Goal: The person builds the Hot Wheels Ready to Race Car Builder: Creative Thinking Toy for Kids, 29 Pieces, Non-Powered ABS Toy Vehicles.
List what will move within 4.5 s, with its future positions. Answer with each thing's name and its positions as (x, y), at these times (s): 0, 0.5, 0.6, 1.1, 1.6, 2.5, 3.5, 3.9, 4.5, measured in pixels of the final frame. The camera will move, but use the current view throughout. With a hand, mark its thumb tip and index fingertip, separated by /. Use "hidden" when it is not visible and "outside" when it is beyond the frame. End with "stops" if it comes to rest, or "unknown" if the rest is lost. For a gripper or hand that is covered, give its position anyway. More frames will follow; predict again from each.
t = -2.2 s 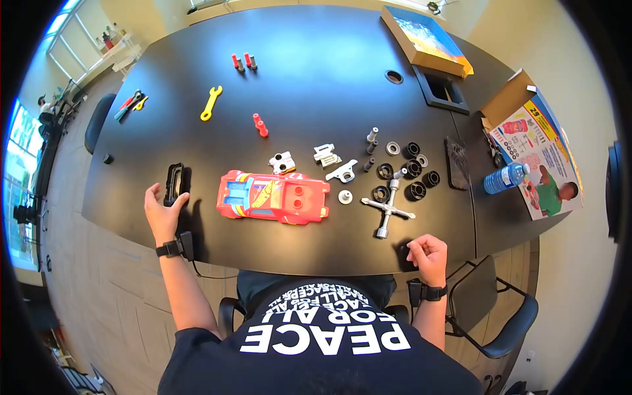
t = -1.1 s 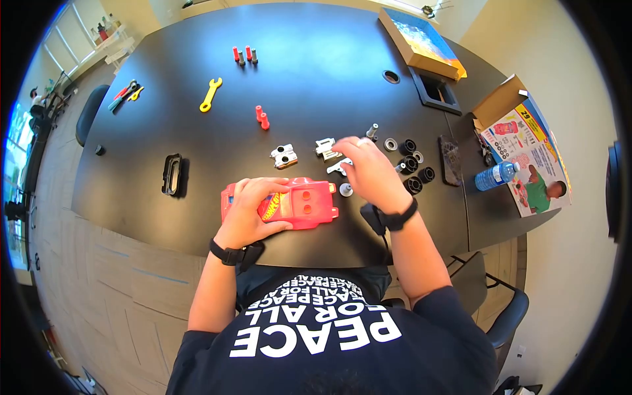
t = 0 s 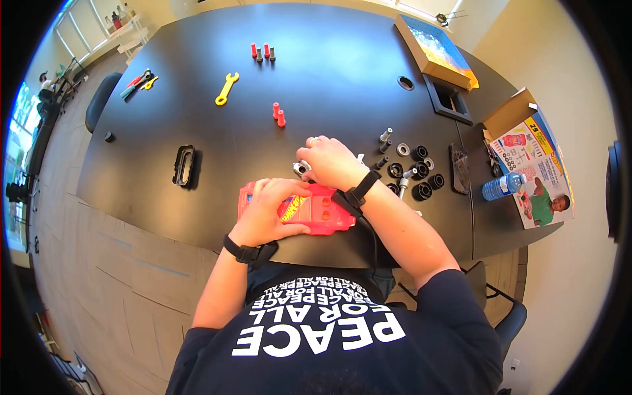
silver engine plate with two holes: (302, 169) (306, 176) (307, 175) (322, 203) stops
red toy screw: (281, 118) (281, 118) (281, 118) (281, 118) (281, 118) (281, 118) (282, 126) (292, 139) (323, 196)
gray cross wrench: (403, 188) (403, 188) (403, 188) (403, 188) (403, 188) (403, 188) (403, 188) (403, 188) (403, 202)
left hand: (306, 228)/(306, 192) (306, 229)/(307, 193) (306, 230)/(306, 194) (307, 226)/(305, 191) (309, 227)/(307, 191) (304, 223)/(316, 188) (274, 118)/(279, 117) (289, 139)/(301, 129) (324, 205)/(326, 180)
right hand: (307, 169)/(299, 157) (322, 174)/(300, 167) (321, 175)/(300, 168) (326, 209)/(319, 187) (323, 214)/(322, 190) (355, 234)/(359, 215) unknown

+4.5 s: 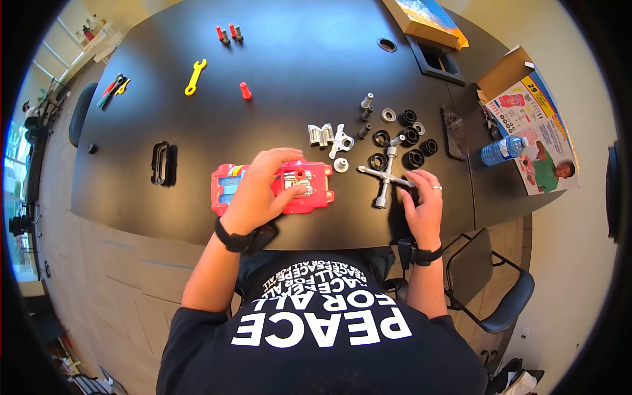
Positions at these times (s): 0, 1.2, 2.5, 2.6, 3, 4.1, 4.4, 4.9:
red toy screw: (246, 91) (246, 91) (246, 93) (244, 102) (238, 131) (316, 187) stops
gray cross wrench: (386, 176) (312, 132) (375, 203) (386, 207) (410, 211) (366, 185) (326, 174) (312, 173)
left hand: (300, 185)/(299, 158) (301, 211)/(295, 161) (243, 94)/(248, 82) (238, 91)/(239, 90) (232, 126)/(238, 124) (307, 196)/(299, 152) (309, 197)/(298, 158) (309, 198)/(298, 160)
right hand: (404, 188)/(409, 172) (309, 149)/(323, 127) (384, 195)/(390, 194) (396, 202)/(400, 200) (421, 207)/(421, 208) (387, 186)/(385, 175) (349, 174)/(341, 164) (321, 174)/(338, 157)

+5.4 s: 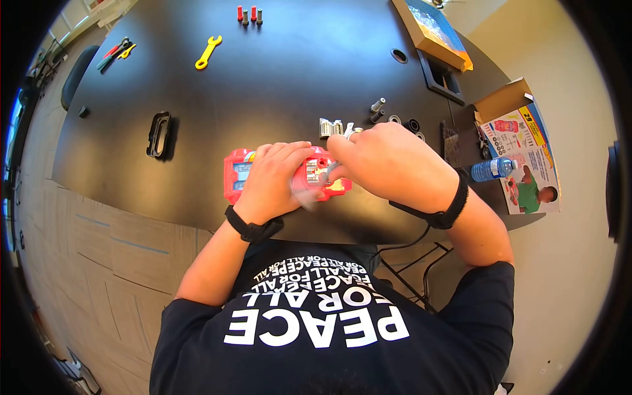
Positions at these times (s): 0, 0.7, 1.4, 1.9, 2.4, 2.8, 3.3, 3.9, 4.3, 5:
red toy car body: (286, 176) (287, 176) (287, 175) (290, 174) (289, 174) (293, 174) (297, 186) stops
gray cross wrench: (332, 168) (334, 169) (413, 182) (407, 194) (401, 189) stops
silver ribbed engine piece: (331, 128) (331, 128) (331, 128) (331, 128) (331, 128) (331, 128) (331, 128) (324, 143) (327, 142) (263, 189)
left hand: (317, 187)/(312, 150) (316, 190)/(316, 150) (318, 193)/(314, 149) (319, 189)/(317, 147) (321, 201)/(318, 143) (289, 192)/(298, 146) (298, 205)/(306, 161) (303, 211)/(306, 164) (299, 212)/(281, 153) (275, 209)/(253, 156)
right hand: (333, 171)/(344, 149) (324, 164)/(352, 148) (421, 183)/(420, 181) (418, 191)/(414, 195) (421, 191)/(424, 180) (417, 192)/(423, 184) (344, 153)/(345, 133) (327, 152)/(329, 147) (335, 142)/(334, 137) (270, 196)/(262, 187)

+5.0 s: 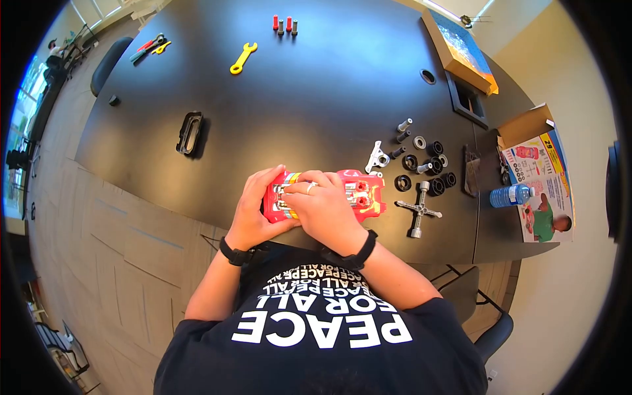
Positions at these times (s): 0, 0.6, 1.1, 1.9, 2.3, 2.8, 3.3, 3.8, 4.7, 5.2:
red toy car body: (324, 197) (329, 198) (330, 199) (331, 198) (338, 198) (321, 201) (323, 186) (319, 186) (325, 184) (325, 183)
black toy wheel: (436, 187) (436, 187) (436, 187) (437, 188) (454, 192) (386, 227) (344, 206) (345, 201) (349, 187) (349, 188)
left hand: (298, 217)/(282, 165) (304, 230)/(302, 181) (302, 225)/(302, 181) (305, 228)/(307, 187) (327, 228)/(333, 180) (310, 215)/(337, 175) (310, 206)/(325, 158) (311, 207)/(319, 162) (322, 196)/(329, 157) (323, 196)/(328, 157)
right hand: (295, 205)/(288, 195) (402, 213)/(403, 208) (403, 200)/(414, 186) (434, 195)/(438, 178) (455, 195)/(462, 179) (386, 228)/(384, 209) (346, 199)/(341, 184) (341, 215)/(350, 177) (357, 198)/(364, 168) (402, 183)/(407, 162)

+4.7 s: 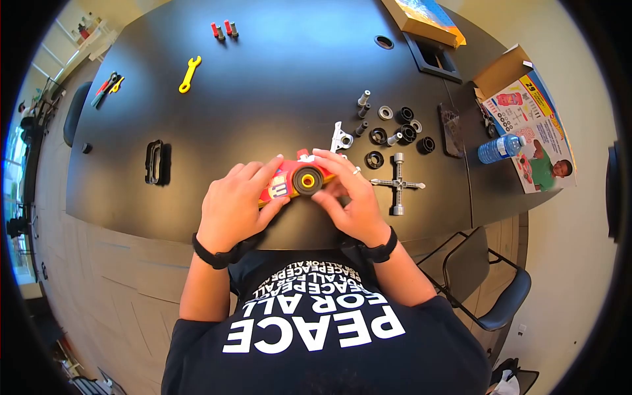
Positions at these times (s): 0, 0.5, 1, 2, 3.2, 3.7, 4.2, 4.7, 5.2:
gray cross wrench: (397, 184) (397, 184) (397, 184) (397, 184) (397, 184) (397, 184) (397, 184) (403, 184) (377, 166)
black wheel rim ring: (374, 160) (373, 159) (376, 154) (307, 181) stops
black toy screw: (360, 128) (360, 128) (360, 128) (360, 128) (360, 128) (343, 148) (317, 177) (308, 186) (308, 186)
left hand: (282, 196)/(279, 155) (282, 195)/(278, 155) (281, 195)/(276, 154) (288, 200)/(275, 156) (310, 198)/(274, 177) (310, 199)/(274, 174) (310, 198)/(274, 175) (311, 199)/(276, 174) (306, 201)/(276, 174)
right hand: (317, 190)/(316, 157) (370, 161)/(369, 138) (376, 155)/(375, 136) (307, 175)/(300, 164) (399, 150)/(399, 129) (358, 146)/(361, 120) (310, 182)/(305, 155) (415, 188)/(413, 172) (395, 166)/(391, 157)

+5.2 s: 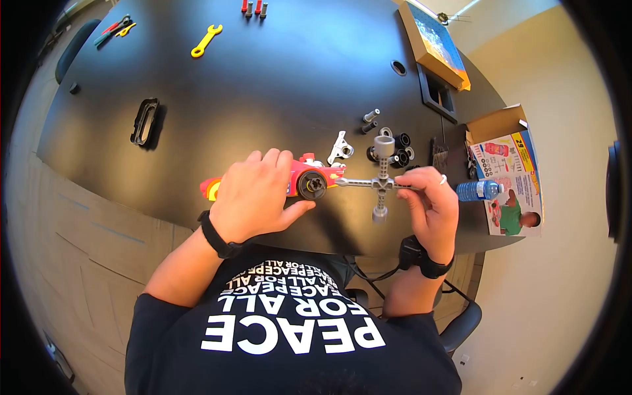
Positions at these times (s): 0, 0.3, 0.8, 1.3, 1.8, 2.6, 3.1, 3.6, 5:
red toy car body: (276, 183) (276, 181) (276, 182) (277, 182) (277, 182) (281, 182) (294, 183) (281, 184) (304, 187)
gray cross wrench: (383, 183) (339, 177) (317, 182) (323, 173) (327, 183) (384, 208) (384, 199) stops
black toy wheel: (415, 173) (415, 173) (415, 173) (415, 173) (415, 173) (415, 173) (415, 173) (417, 172) (255, 208)
left hand: (304, 201)/(281, 167) (303, 201)/(285, 164) (306, 200)/(285, 166) (305, 202)/(286, 164) (306, 202)/(285, 165) (283, 183)/(295, 152) (280, 199)/(301, 174) (239, 203)/(245, 179) (279, 210)/(269, 183)
right hand: (400, 186)/(401, 177) (377, 175)/(363, 163) (331, 181)/(348, 167) (320, 184)/(350, 156) (328, 187)/(346, 164) (391, 208)/(392, 209) (399, 196)/(400, 194) (408, 175)/(419, 158) (397, 166)/(408, 154)

